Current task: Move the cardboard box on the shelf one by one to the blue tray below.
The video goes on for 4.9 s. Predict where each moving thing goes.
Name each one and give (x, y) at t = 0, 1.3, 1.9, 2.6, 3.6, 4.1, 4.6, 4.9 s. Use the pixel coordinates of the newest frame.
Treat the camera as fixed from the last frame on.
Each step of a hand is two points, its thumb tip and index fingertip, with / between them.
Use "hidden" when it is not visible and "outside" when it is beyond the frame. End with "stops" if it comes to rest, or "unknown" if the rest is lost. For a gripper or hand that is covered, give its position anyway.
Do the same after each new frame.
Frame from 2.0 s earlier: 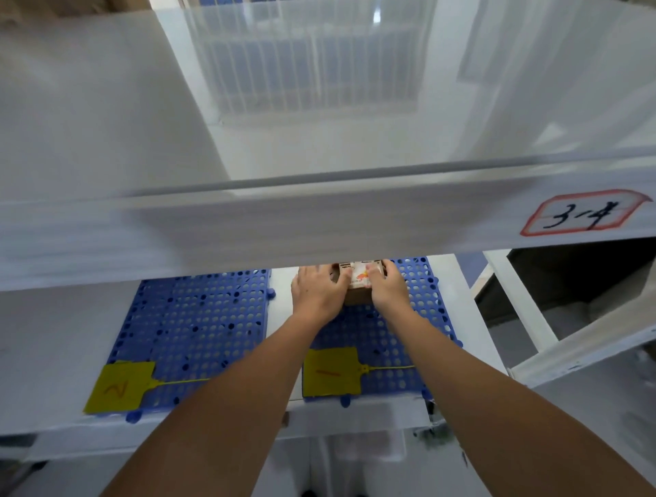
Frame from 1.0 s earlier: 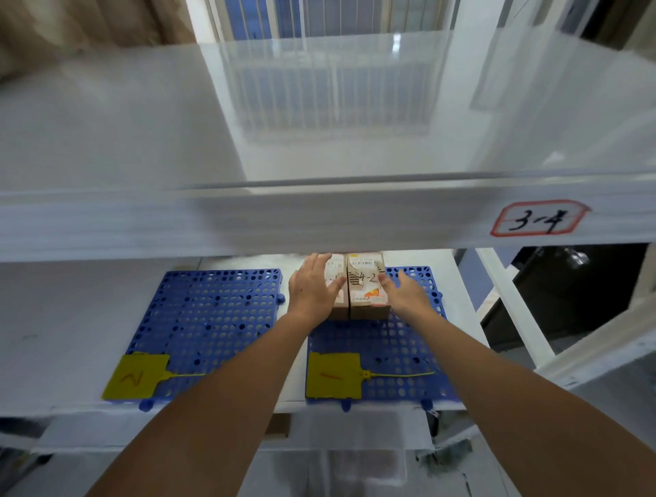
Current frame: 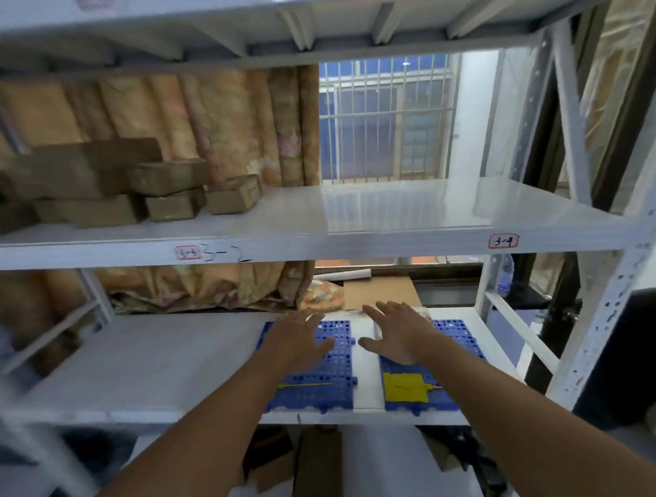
left hand: (333, 336)/(321, 309) outside outside outside outside outside outside outside
right hand: (360, 337)/(365, 302) outside outside outside outside outside outside outside

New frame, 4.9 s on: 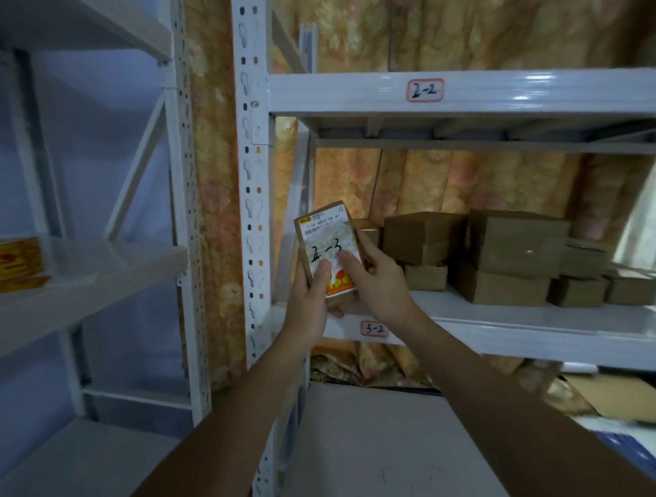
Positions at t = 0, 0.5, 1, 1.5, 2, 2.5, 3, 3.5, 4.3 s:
small cardboard box labeled 2-3: (331, 252) (565, 402) outside outside outside (618, 473) (576, 441) (561, 435) (568, 436)
left hand: (326, 263)/(322, 248) (554, 411)/(526, 367) outside outside outside (617, 477)/(599, 477) (585, 451)/(563, 450) (564, 452)/(542, 436) (564, 438)/(533, 423)
right hand: (341, 251)/(350, 228) (606, 418)/(592, 374) outside outside outside (637, 489)/(632, 478) (589, 454)/(588, 454) (571, 456)/(569, 450) (594, 440)/(604, 427)

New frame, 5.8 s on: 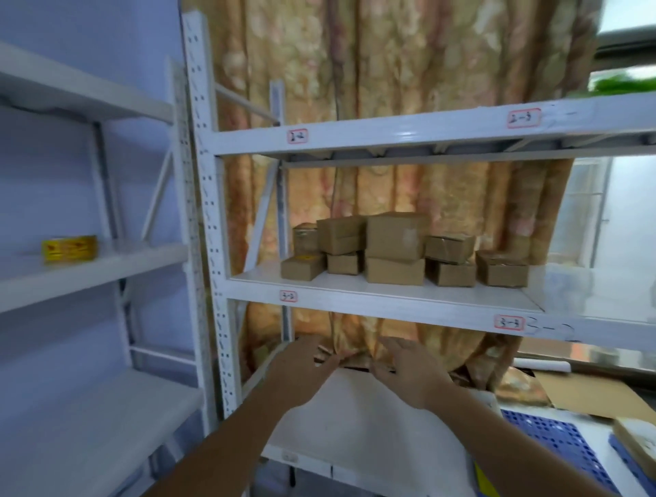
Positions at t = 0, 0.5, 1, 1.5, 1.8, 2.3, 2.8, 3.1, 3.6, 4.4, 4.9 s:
flat cardboard box with yellow fragile sticker: (302, 266) (302, 266) (298, 263) (305, 260) (303, 263) (287, 241) (294, 245) (319, 260) (396, 310) outside outside
left hand: (339, 353)/(327, 341) (276, 308)/(268, 290) (283, 266)/(272, 251) (295, 253)/(289, 275) (294, 248)/(294, 268) (274, 242)/(271, 223) (283, 252)/(273, 228) (313, 274)/(293, 245) (390, 296)/(398, 305) outside outside
right hand: (370, 360)/(380, 333) (296, 311)/(309, 284) (291, 263)/(304, 261) (288, 266)/(308, 249) (289, 250)/(299, 250) (280, 227)/(286, 238) (293, 239)/(286, 239) (318, 254)/(314, 254) (403, 300)/(393, 306) outside outside

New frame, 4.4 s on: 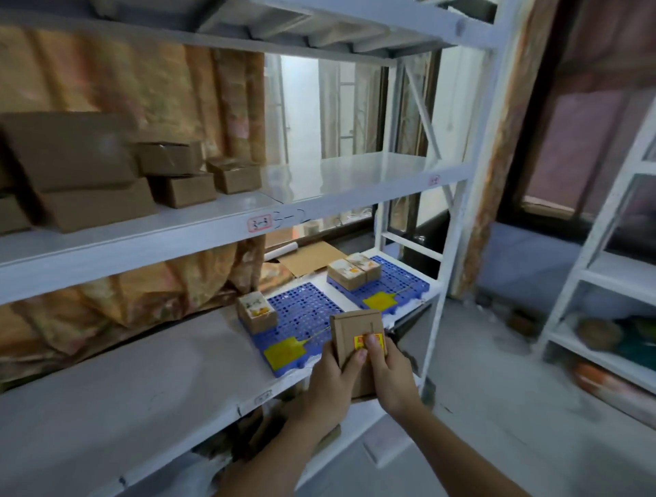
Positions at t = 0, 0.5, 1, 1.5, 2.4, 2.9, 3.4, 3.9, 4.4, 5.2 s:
flat cardboard box with yellow fragile sticker: (360, 351) (400, 320) (450, 292) (437, 267) (411, 232) (401, 231) (392, 240) (388, 247) stops
left hand: (364, 348)/(352, 341) (404, 322)/(394, 320) (445, 298)/(433, 298) (434, 272)/(423, 277) (404, 242)/(398, 248) (387, 243)/(380, 243) (381, 254)/(364, 256) (378, 257)/(363, 257) (375, 255)/(363, 254) (371, 258)/(350, 252)
right hand: (370, 335)/(360, 344) (410, 313)/(401, 324) (448, 291)/(442, 306) (432, 269)/(427, 282) (408, 240)/(405, 245) (397, 243)/(395, 243) (389, 251)/(387, 251) (384, 256)/(382, 258) (386, 254)/(387, 255) (390, 250)/(382, 240)

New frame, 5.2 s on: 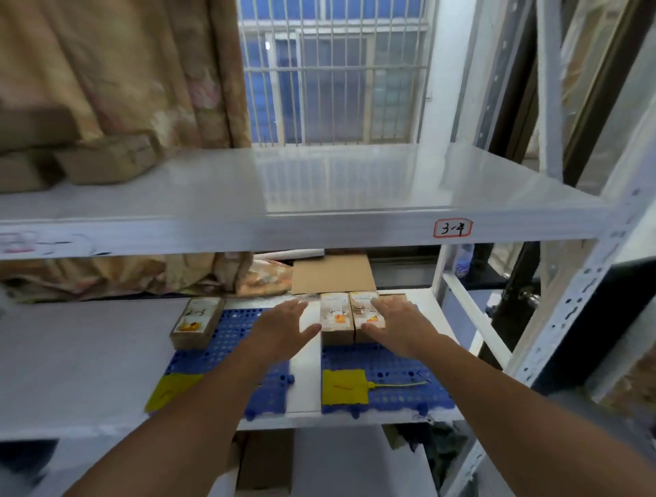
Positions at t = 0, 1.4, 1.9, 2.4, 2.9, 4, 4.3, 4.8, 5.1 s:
left hand: (319, 323)/(304, 299) outside outside outside outside outside outside outside outside
right hand: (364, 322)/(373, 297) outside outside outside outside outside outside outside outside

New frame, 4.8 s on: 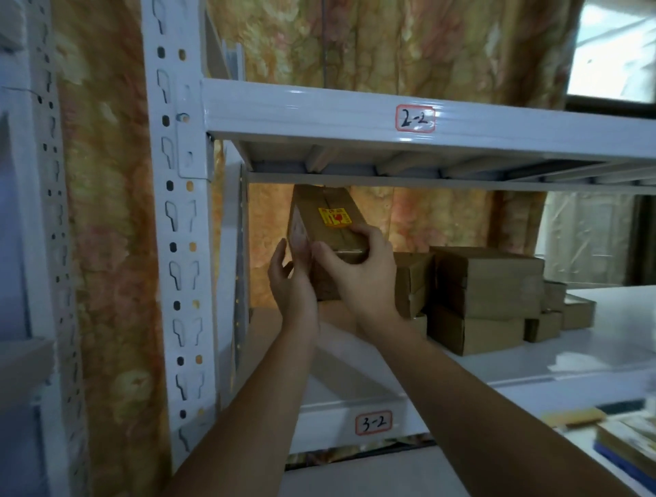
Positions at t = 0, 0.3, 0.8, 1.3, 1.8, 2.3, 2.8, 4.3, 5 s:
larger taped cardboard box labeled 4-4: (327, 238) (348, 242) (473, 273) outside outside outside outside outside outside
left hand: (301, 244)/(288, 240) (325, 262)/(343, 254) (448, 280)/(449, 265) outside outside outside outside outside outside/(641, 426)
right hand: (317, 245)/(350, 223) (362, 248)/(389, 231) (520, 275)/(508, 262) outside outside outside outside outside outside

